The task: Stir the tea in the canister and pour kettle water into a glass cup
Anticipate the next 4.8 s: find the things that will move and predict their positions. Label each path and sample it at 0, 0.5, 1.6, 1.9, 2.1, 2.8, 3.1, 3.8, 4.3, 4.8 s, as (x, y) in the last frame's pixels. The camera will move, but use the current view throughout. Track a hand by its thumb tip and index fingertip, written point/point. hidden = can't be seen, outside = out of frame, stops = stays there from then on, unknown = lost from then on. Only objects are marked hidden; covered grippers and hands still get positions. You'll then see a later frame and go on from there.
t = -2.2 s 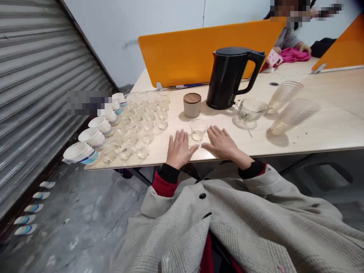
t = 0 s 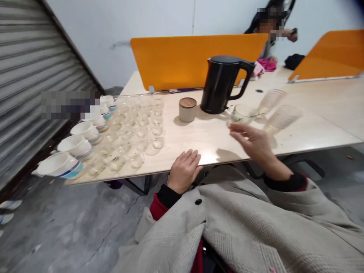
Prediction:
clear plastic cup: hidden (286, 119) (202, 133) (197, 134) (197, 130) stops
beige ceramic tea canister: (188, 111) (188, 111) (188, 111) (188, 111) (188, 111) (186, 112) (203, 103) (200, 152) stops
round wooden lid: (188, 102) (188, 102) (188, 102) (188, 102) (188, 102) (186, 102) (206, 91) (206, 141) (213, 130) (231, 136)
left hand: (202, 166)/(202, 156) (201, 163)/(203, 154) (202, 165)/(202, 155) (202, 165)/(203, 155) (202, 165)/(204, 155) (200, 157)/(198, 147) (200, 157)/(197, 148) (209, 162)/(195, 140) (211, 162)/(194, 139) (211, 162)/(192, 138)
right hand: (231, 131)/(229, 127) (289, 117)/(284, 117) (205, 130)/(201, 135) (200, 136)/(196, 138) (204, 130)/(199, 124) (180, 109)/(181, 98) (200, 99)/(204, 82) (198, 158)/(200, 131) (208, 141)/(206, 123) (223, 142)/(229, 130)

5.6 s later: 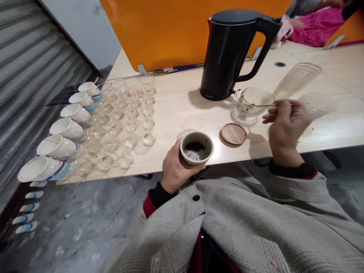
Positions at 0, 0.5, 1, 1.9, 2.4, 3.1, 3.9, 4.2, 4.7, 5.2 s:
beige ceramic tea canister: (196, 151) (197, 154) (197, 155) (200, 159) (197, 160) (196, 156) (195, 153) stops
long golden spoon: (266, 106) (225, 149) (206, 154) (213, 155) (202, 159) (214, 134) (219, 116) (281, 88) (273, 105) (273, 105)
left hand: (206, 167)/(184, 138) (206, 170)/(186, 139) (207, 172)/(188, 140) (209, 176)/(188, 144) (210, 176)/(188, 146) (206, 168)/(184, 142) (205, 166)/(182, 141) stops
right hand: (283, 101)/(274, 104) (230, 149)/(222, 146) (213, 158)/(203, 164) (219, 160)/(219, 168) (205, 160)/(208, 168) (230, 123)/(230, 127) (235, 110)/(230, 113) (299, 82)/(297, 86) (281, 108)/(306, 96) (219, 133)/(222, 122)

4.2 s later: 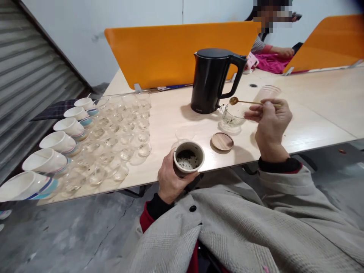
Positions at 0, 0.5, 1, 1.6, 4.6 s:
beige ceramic tea canister: (188, 160) (188, 158) (190, 158) (188, 158) (178, 112)
round wooden lid: (222, 142) (222, 142) (219, 140) (191, 154) (178, 103)
long golden spoon: (253, 103) (250, 116) (250, 116) (250, 116) hidden
left hand: (198, 171)/(176, 148) (198, 170)/(175, 147) (200, 170)/(177, 147) (201, 170)/(181, 148) (198, 169)/(190, 156)
right hand: (265, 99)/(265, 102) (257, 119)/(273, 109) (210, 142)/(212, 132) (183, 167)/(178, 138) (221, 58)/(229, 70)

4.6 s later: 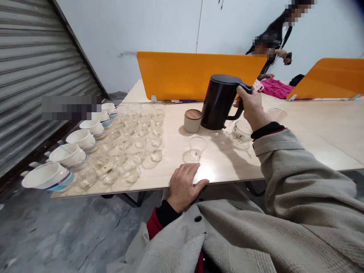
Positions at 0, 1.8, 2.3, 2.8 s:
black electric kettle: (221, 102) hidden hidden (256, 152)
left hand: (209, 179)/(201, 165) (256, 183)/(239, 160) (247, 175)/(239, 158) (242, 172)/(237, 159)

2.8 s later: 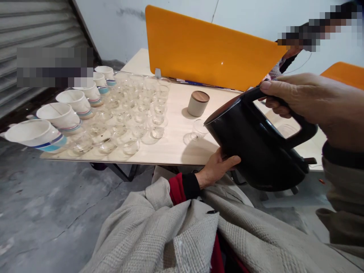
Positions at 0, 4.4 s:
black electric kettle: (259, 141) (231, 83)
left hand: (244, 156)/(237, 146) (184, 139)/(183, 133)
right hand: (257, 85)/(267, 100) (258, 74)/(265, 71)

